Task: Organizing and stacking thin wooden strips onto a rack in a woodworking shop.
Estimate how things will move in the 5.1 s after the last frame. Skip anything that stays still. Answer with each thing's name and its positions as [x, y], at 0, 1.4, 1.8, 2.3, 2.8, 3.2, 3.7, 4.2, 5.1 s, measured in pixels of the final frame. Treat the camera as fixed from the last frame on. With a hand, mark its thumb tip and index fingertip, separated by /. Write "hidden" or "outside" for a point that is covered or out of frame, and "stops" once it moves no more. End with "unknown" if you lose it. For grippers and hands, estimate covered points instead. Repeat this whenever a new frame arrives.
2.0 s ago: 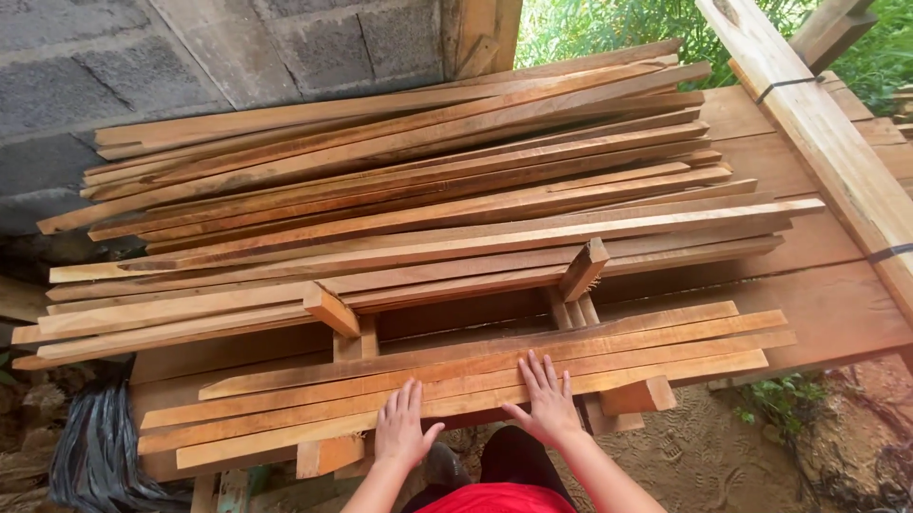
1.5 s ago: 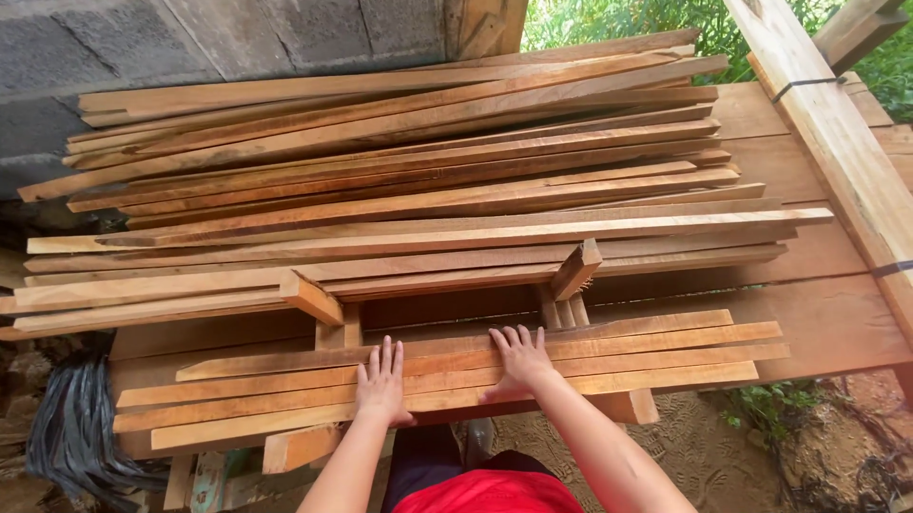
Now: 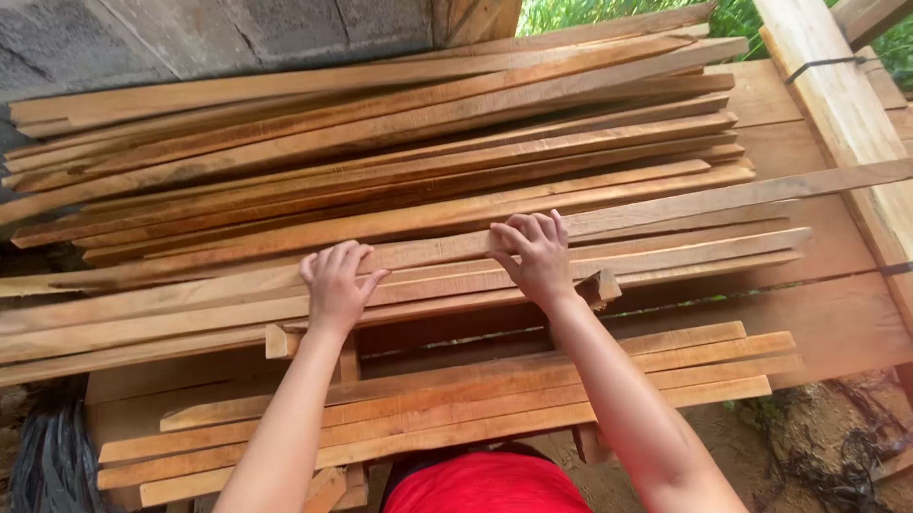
long pale wooden strip: [454, 248] [468, 439] [461, 437] [463, 437] [456, 434] [458, 442] [465, 441] [458, 445] [458, 445]
long pale wooden strip: [435, 285] [435, 285] [435, 285] [435, 285] [435, 285] [435, 285] [435, 285] [435, 285] [447, 259]
left hand: [388, 280]/[369, 255] [417, 453]/[399, 430] [416, 456]/[407, 428] [426, 459]/[407, 430] [416, 452]/[409, 425] [461, 453]/[449, 422] [461, 451]/[452, 416] [421, 311]/[400, 287] [392, 286]/[382, 262]
right hand: [494, 259]/[496, 234] [517, 439]/[521, 414] [518, 439]/[519, 407] [504, 447]/[518, 410] [509, 439]/[508, 410] [479, 410]/[494, 368] [457, 397]/[500, 374] [476, 315]/[489, 298] [500, 268]/[515, 250]

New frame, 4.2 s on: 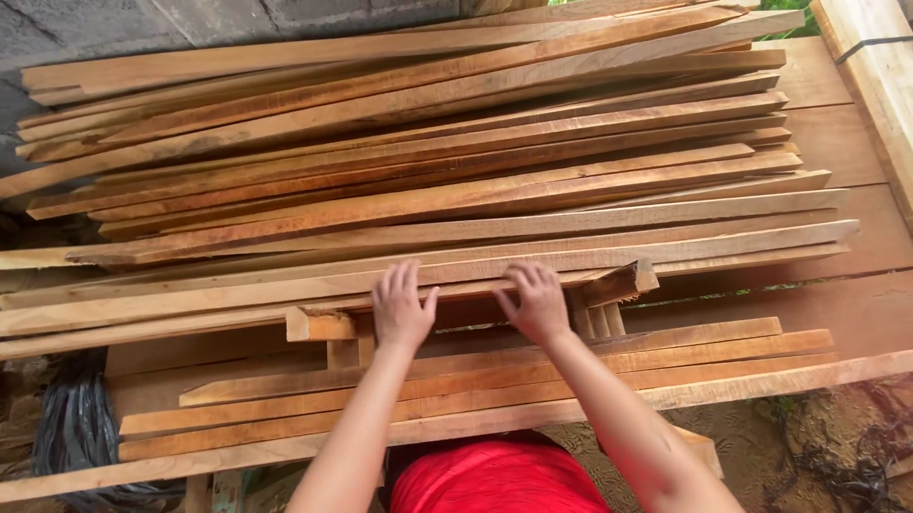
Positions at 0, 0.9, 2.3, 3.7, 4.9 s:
long pale wooden strip: [451, 271] [468, 234] [482, 408] [477, 386] [478, 393]
left hand: [437, 287]/[417, 263] [410, 260]/[400, 235] [451, 430]/[439, 400] [454, 399]/[443, 380] [464, 421]/[440, 378]
right hand: [494, 293]/[507, 276] [522, 244]/[539, 226] [526, 420]/[536, 386] [515, 386]/[527, 367] [506, 396]/[514, 370]

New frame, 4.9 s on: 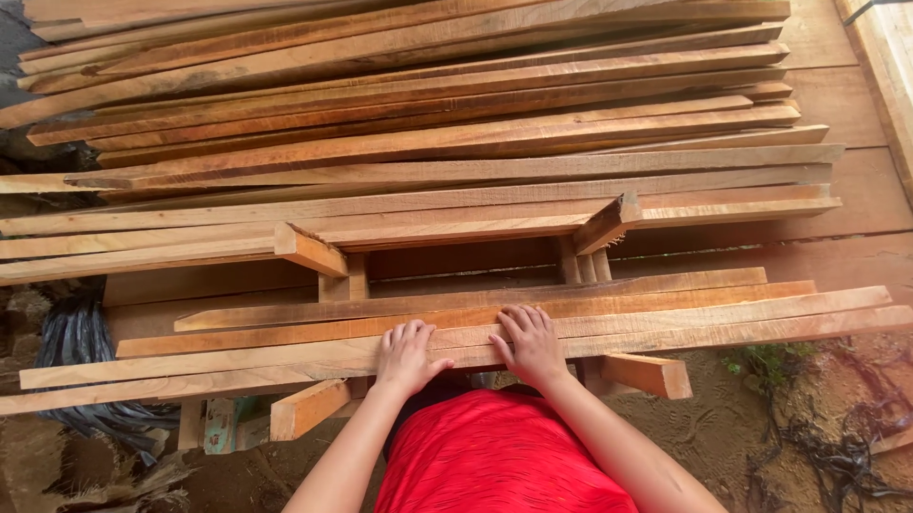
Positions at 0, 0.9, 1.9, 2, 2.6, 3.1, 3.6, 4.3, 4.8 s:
left hand: [450, 363]/[428, 323] [449, 367]/[432, 325] [457, 377]/[437, 324] [459, 381]/[439, 330] [459, 378]/[439, 330] [466, 376]/[441, 333] [462, 374]/[444, 339] [464, 375]/[443, 328] [465, 383]/[445, 334]
right hand: [491, 338]/[500, 315] [480, 337]/[490, 318] [471, 340]/[491, 294] [472, 345]/[489, 299] [471, 341]/[485, 298] [466, 350]/[476, 317] [467, 350]/[481, 335] [456, 327]/[477, 288] [451, 324]/[496, 313]

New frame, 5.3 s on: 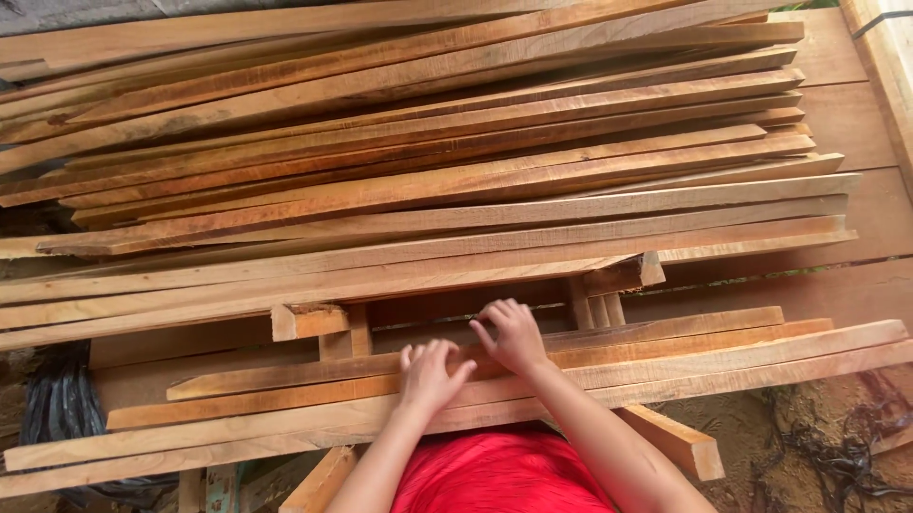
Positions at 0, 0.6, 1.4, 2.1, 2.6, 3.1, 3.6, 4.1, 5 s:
long pale wooden strip: [456, 276] [458, 258] [499, 356] [475, 375] [475, 383] stops
left hand: [473, 368]/[451, 353] [413, 284]/[407, 268] [447, 357]/[432, 323] [459, 375]/[446, 354] [472, 393]/[447, 346] [467, 394]/[437, 341] [480, 389]/[457, 336] [473, 396]/[455, 337] [473, 397]/[455, 335]
right hand: [471, 328]/[483, 320] [502, 271]/[505, 258] [542, 343]/[559, 303] [520, 367]/[529, 342] [502, 376]/[521, 349] [502, 374]/[513, 350] [491, 375]/[510, 330] [491, 378]/[501, 353] [503, 371]/[508, 354]

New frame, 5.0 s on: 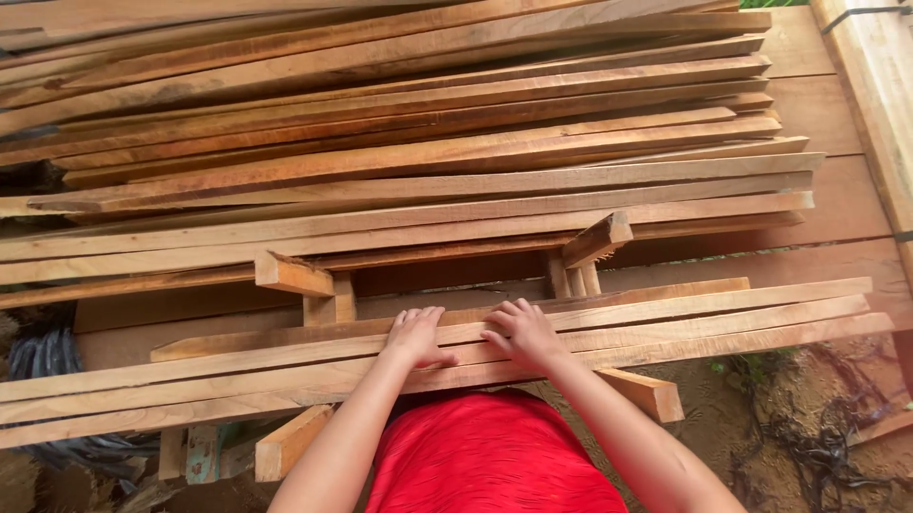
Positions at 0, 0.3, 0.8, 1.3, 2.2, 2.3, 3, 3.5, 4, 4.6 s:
left hand: [456, 362]/[441, 304] [460, 364]/[439, 305] [459, 391]/[446, 324] [462, 394]/[444, 326] [453, 343]/[438, 323] [453, 345]/[442, 323] [452, 342]/[445, 320] [453, 347]/[440, 318] [455, 353]/[439, 315] [467, 375]/[441, 321]
right hand: [485, 334]/[490, 320] [483, 325]/[494, 316] [457, 311]/[497, 312] [460, 311]/[480, 307] [469, 340]/[480, 320] [468, 341]/[476, 319] [470, 337]/[476, 315] [465, 337]/[474, 317] [463, 324]/[480, 312] [459, 315]/[485, 309]

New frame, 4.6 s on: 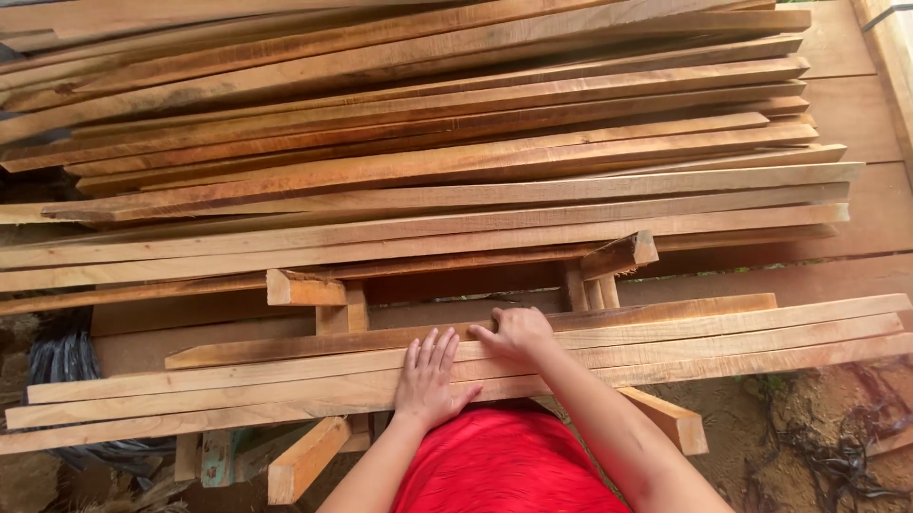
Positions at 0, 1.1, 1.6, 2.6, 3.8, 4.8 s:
long pale wooden strip: [454, 222] [463, 210] [465, 196] [470, 324] stops
left hand: [480, 386]/[453, 331] [423, 247]/[399, 206] [408, 223]/[396, 202] [444, 336]/[424, 313] [453, 348]/[427, 316] [455, 348]/[429, 309]
right hand: [471, 324]/[498, 317] [495, 240]/[510, 197] [512, 211]/[530, 189] [519, 323]/[536, 301] [490, 326]/[508, 304] [486, 319]/[502, 307]

